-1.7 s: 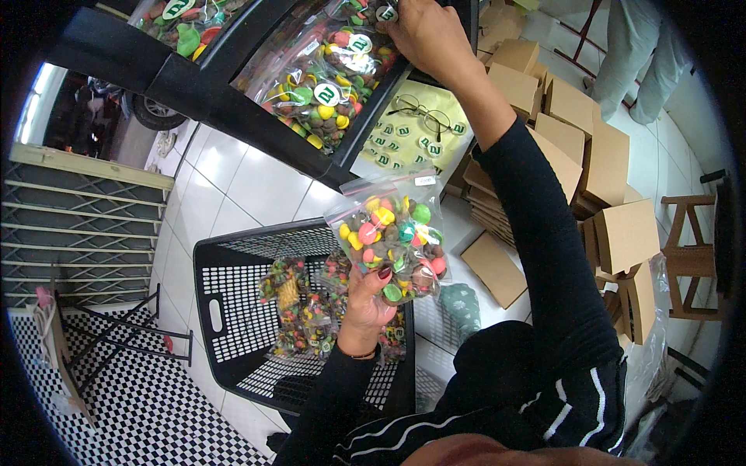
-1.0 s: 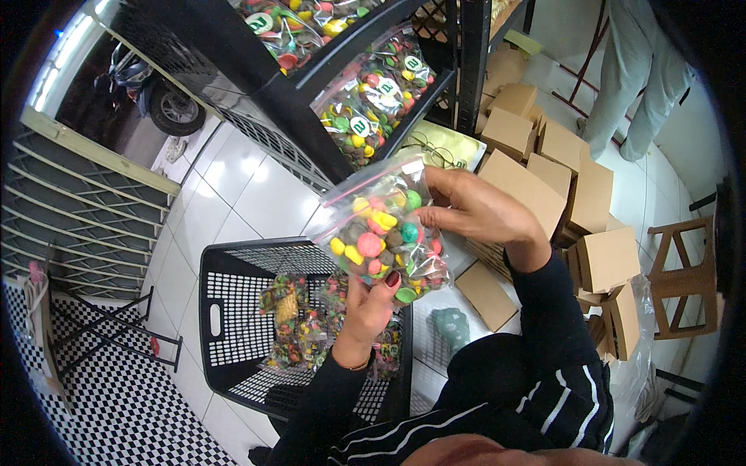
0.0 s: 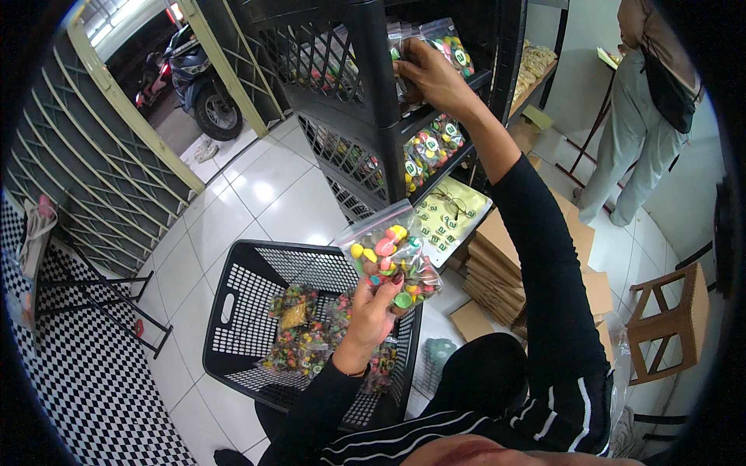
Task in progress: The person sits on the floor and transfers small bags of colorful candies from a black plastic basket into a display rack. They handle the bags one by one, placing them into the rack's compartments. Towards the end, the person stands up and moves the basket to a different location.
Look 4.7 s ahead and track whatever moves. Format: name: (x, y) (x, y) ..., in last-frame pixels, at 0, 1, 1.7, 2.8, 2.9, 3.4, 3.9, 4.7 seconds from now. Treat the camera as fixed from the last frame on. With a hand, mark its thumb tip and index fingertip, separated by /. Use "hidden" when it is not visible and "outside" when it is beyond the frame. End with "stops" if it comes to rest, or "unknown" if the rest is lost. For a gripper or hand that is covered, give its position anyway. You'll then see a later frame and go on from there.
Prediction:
bag of colorful candies: (403, 68) (426, 66) hidden hidden hidden hidden hidden hidden
bag of colorful candies: (390, 259) (453, 163) (423, 57) hidden hidden hidden hidden hidden
bag of colorful candies: hidden hidden hidden hidden hidden hidden (302, 315) (257, 314)
left hand: (398, 278)/(393, 242) (428, 236)/(412, 187) (338, 268)/(325, 236) (295, 298)/(291, 284) (301, 302)/(298, 288) (283, 305)/(277, 297) (284, 306)/(285, 307) (258, 310)/(263, 307)
right hand: (389, 67)/(395, 61) (471, 169)/(469, 133) (433, 73)/(444, 52) (412, 194)/(421, 184) (375, 244)/(365, 239) (323, 293)/(319, 287) (312, 307)/(313, 296) (318, 330)/(314, 325)

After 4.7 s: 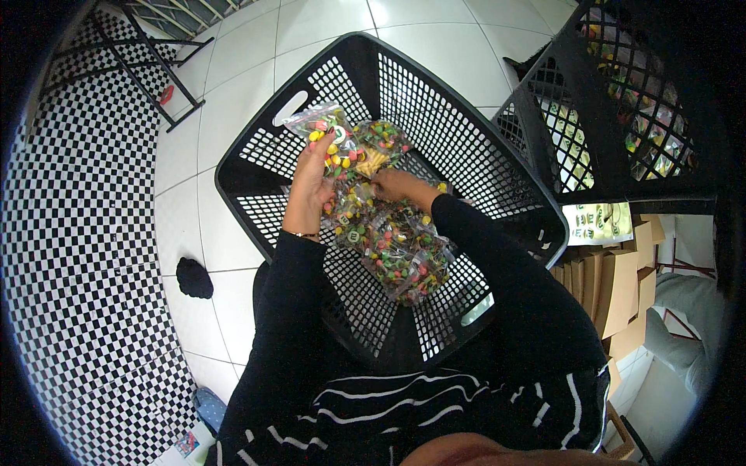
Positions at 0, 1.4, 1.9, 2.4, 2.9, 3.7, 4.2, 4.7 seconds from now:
bag of colorful candies: (326, 139) (320, 148) (331, 146) (300, 141) (294, 139) (282, 139) (341, 127) (372, 164)
bag of colorful candies: hidden (360, 161) (360, 145) (329, 137) (319, 132) (309, 134) (378, 156) (421, 205)
bag of colorful candies: hidden hidden hidden hidden (377, 137) (332, 131) (401, 137) (651, 191)
left hand: (331, 134)/(339, 133) (315, 146)/(326, 139) (315, 150)/(326, 138) (293, 141)/(308, 128) (277, 140)/(293, 121) (258, 153)/(277, 129) (308, 156)/(343, 124) (338, 214)/(370, 157)
right hand: (376, 190)/(374, 180) (378, 157)/(372, 148) (366, 128)/(366, 119) (416, 186)/(414, 174) (382, 140)/(370, 129) (355, 128)/(328, 109) (426, 148)/(424, 122) (687, 282)/(697, 247)

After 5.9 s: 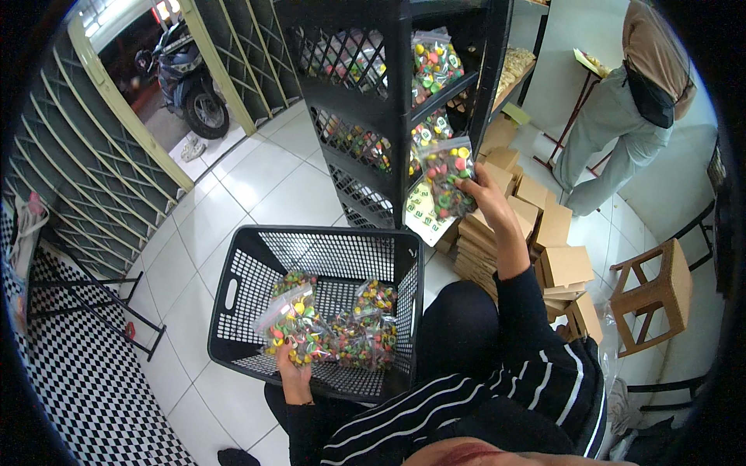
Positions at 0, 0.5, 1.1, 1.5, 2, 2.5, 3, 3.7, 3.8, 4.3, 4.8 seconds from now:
black plastic basket: (318, 312) (318, 312) (318, 312) (309, 313) (306, 314) (302, 318) (222, 350) (502, 406) (529, 383) (656, 256) (640, 363)
bag of colorful candies: (449, 177) (404, 292) (373, 301) (373, 301) (373, 301) hidden hidden hidden hidden hidden hidden
left hand: (282, 340)/(285, 324) (298, 331)/(296, 316) (277, 341)/(252, 329) (261, 373)/(231, 372) (261, 373)/(242, 377) (231, 368)/(227, 375) (87, 263)/(82, 251) (342, 236)/(325, 195) (404, 205)/(387, 168) (584, 87)/(548, 67) (664, 252)/(654, 230)
right hand: (459, 180)/(455, 168) (402, 296)/(393, 278) (335, 261)/(323, 250) (340, 235)/(343, 227) (344, 238)/(350, 229) (352, 253)/(366, 247) (453, 449)/(462, 454) (613, 358)/(578, 387) (620, 353)/(589, 371) (695, 340)/(683, 330) unknown

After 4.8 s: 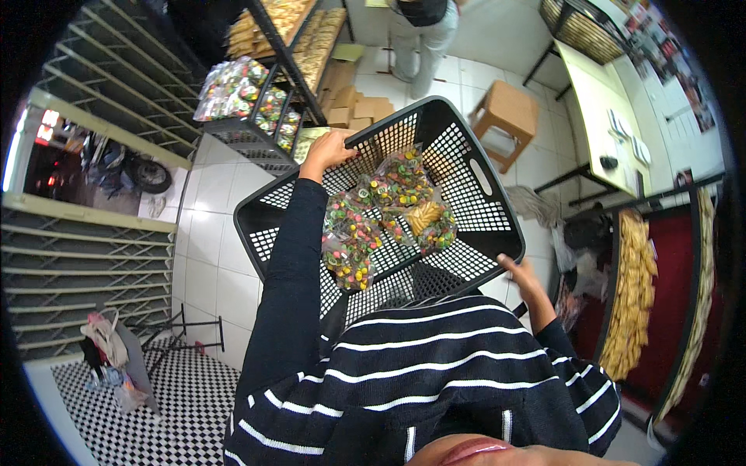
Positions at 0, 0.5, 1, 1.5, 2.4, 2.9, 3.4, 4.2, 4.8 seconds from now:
black plastic basket: (382, 216) (447, 244) (507, 287) (544, 304) (551, 275) (577, 256) (566, 252) (552, 252) (553, 257)
bag of yellow snack sticks: (424, 217) (424, 217) (424, 217) (566, 325) (634, 319) (682, 330) (672, 315) (665, 305) (683, 307)
left hand: (353, 156)/(350, 142) (438, 176)/(432, 162) (521, 221)/(513, 204) (586, 254)/(587, 233) (586, 228)/(587, 216) (599, 201)/(596, 187) (577, 192)/(571, 177) (559, 190)/(554, 180) (560, 194)/(556, 183)
right hand: (500, 257)/(506, 254) (478, 239)/(482, 224) (521, 279)/(524, 271) (573, 292)/(574, 282) (596, 306)/(613, 293) (640, 328)/(640, 328) (647, 311)/(640, 319) (642, 301)/(649, 305) (632, 271)/(627, 268)

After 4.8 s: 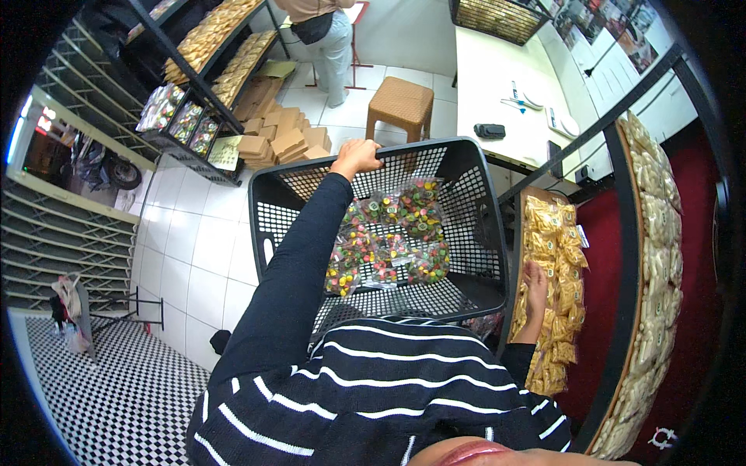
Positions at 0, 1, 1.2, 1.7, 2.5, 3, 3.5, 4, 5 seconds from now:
black plastic basket: (382, 235) (388, 248) (383, 243) (388, 236) (387, 231) (361, 196) (344, 168) (361, 133) (386, 105)
left hand: (379, 163)/(380, 153) (302, 242)/(286, 224) (299, 273)/(277, 268) (300, 290)/(299, 283) (297, 286)/(295, 277) (276, 262)/(275, 255) (264, 237)/(262, 231) (280, 191)/(278, 187) (354, 147)/(349, 146)
right hand: (534, 266)/(531, 264) (477, 262)/(472, 252) (471, 265)/(468, 255) (476, 255)/(475, 244) (481, 240)/(481, 228) (444, 194)/(444, 182) (412, 148)/(416, 141) (437, 106)/(435, 100) (452, 65)/(448, 59)

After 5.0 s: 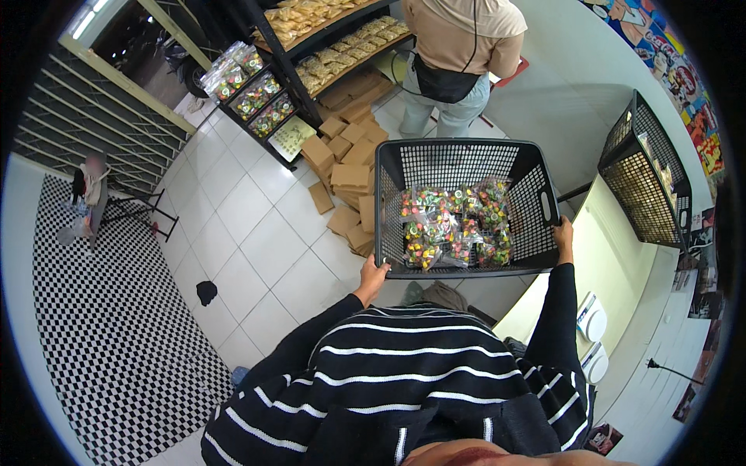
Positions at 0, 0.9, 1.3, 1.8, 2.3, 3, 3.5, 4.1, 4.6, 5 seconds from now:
black plastic basket: (464, 212) (473, 213) (482, 215) stops
bag of colorful candies: hidden hidden hidden (437, 214) (447, 207) (428, 224) (405, 247) (385, 260) (393, 257) (401, 247)
bag of colorful candies: hidden hidden hidden hidden hidden hidden hidden (439, 235) (433, 232) (451, 226)
left hand: (388, 266)/(385, 258) (433, 285)/(429, 288) (433, 280)/(432, 277) (431, 284)/(430, 285) (430, 278)/(430, 280) (431, 235)/(428, 225) (409, 256)/(407, 251) (388, 268)/(385, 264) (397, 265)/(396, 260) (403, 256)/(402, 251)
right hand: (557, 225)/(560, 213) (504, 236)/(514, 231) (462, 227)/(463, 222) (435, 232)/(431, 225) (458, 203)/(464, 198) (445, 216)/(447, 210) (448, 224)/(448, 220) (439, 239)/(443, 229) (435, 225)/(438, 226) (460, 219)/(459, 224)

